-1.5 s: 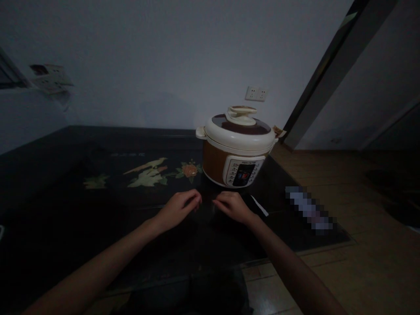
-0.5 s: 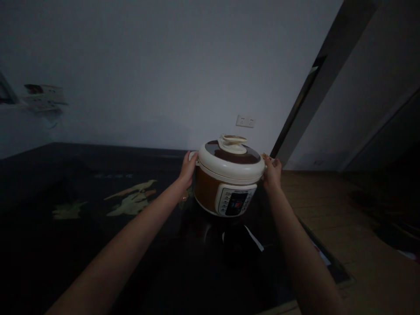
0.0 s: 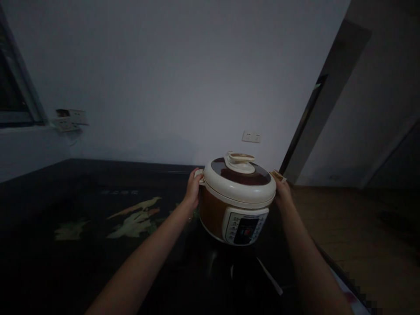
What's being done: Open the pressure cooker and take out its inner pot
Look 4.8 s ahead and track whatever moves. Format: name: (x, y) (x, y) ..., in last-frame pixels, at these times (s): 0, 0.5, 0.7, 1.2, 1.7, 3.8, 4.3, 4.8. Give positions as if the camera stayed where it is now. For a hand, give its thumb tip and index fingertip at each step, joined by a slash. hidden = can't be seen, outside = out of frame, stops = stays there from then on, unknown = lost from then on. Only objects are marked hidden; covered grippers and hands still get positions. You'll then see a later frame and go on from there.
cream and brown electric pressure cooker: (237, 199) (238, 201) (239, 201) (237, 202) (203, 209) (169, 206) stops
left hand: (202, 176)/(200, 169) (203, 176)/(199, 168) (203, 176)/(199, 168) (201, 175)/(197, 168) (163, 176)/(160, 168) unknown

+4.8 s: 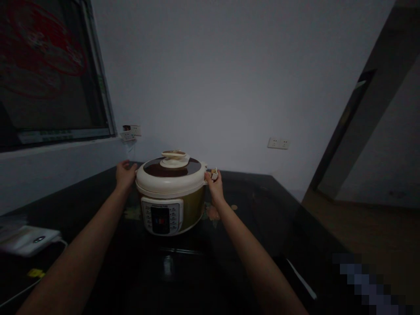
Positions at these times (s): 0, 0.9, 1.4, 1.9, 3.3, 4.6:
black cloth with a white edge: (287, 279) (283, 277) (286, 286) (220, 269) (147, 268) (150, 257)
left hand: (135, 157)/(132, 153) (282, 268)/(271, 250) (280, 279)/(277, 266) (219, 244)/(219, 244) (154, 269)/(161, 248) (230, 244)/(230, 247)
right hand: (207, 173)/(215, 169) (279, 251)/(278, 249) (280, 265)/(277, 264) (269, 250)/(265, 253) (261, 251)/(258, 252) (225, 238)/(217, 234)

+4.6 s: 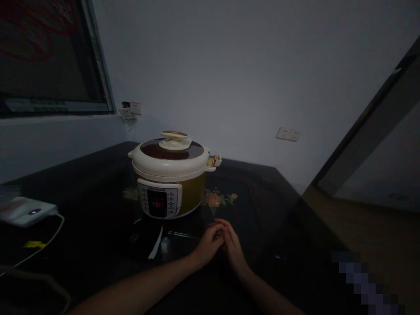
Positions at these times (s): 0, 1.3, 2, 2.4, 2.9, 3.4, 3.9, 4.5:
left hand: (228, 233)/(227, 236) (231, 237)/(231, 247) stops
right hand: (223, 227)/(215, 222) (223, 228)/(214, 233) stops

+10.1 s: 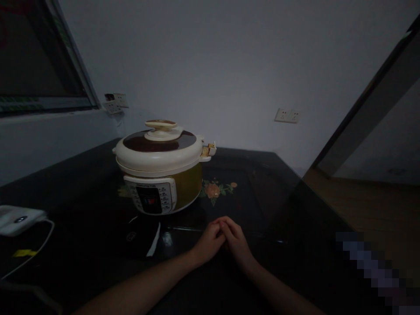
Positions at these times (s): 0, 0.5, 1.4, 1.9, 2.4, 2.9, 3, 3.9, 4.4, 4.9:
cream and brown electric pressure cooker: (159, 167) (159, 167) (159, 167) (159, 167) (159, 167) (167, 173) (165, 174) (163, 171) (169, 176) (170, 179)
left hand: (227, 230)/(232, 237) (228, 230)/(232, 236) (228, 229)/(232, 236) (233, 250)/(239, 253) (88, 138)/(91, 132) (120, 145)/(121, 142) (121, 146)/(121, 143) (124, 148)/(123, 143) (130, 154)/(128, 148) (132, 158)/(129, 151)
right hand: (219, 222)/(214, 226) (219, 222)/(214, 227) (219, 222)/(214, 226) (224, 216)/(219, 221) (216, 175)/(220, 166) (203, 148)/(211, 144) (204, 148)/(210, 144) (206, 149)/(210, 146) (217, 154)/(220, 151) (225, 156)/(227, 152)

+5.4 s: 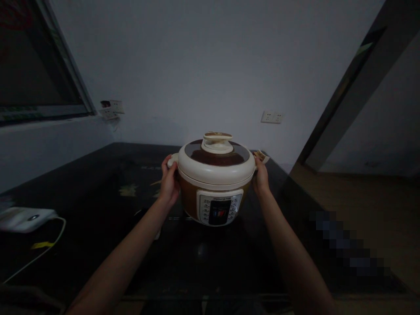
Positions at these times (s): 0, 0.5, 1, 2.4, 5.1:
black cloth with a white edge: (141, 223) (141, 223) (140, 225) (228, 251) (221, 252)
left hand: (177, 162)/(171, 156) (167, 167)/(160, 158) (142, 224)/(148, 218) (224, 266)/(237, 254) (200, 220)/(196, 199)
right hand: (256, 157)/(252, 154) (258, 157)/(253, 155) (261, 192)/(260, 189) (246, 240)/(241, 234) (237, 221)/(238, 202)

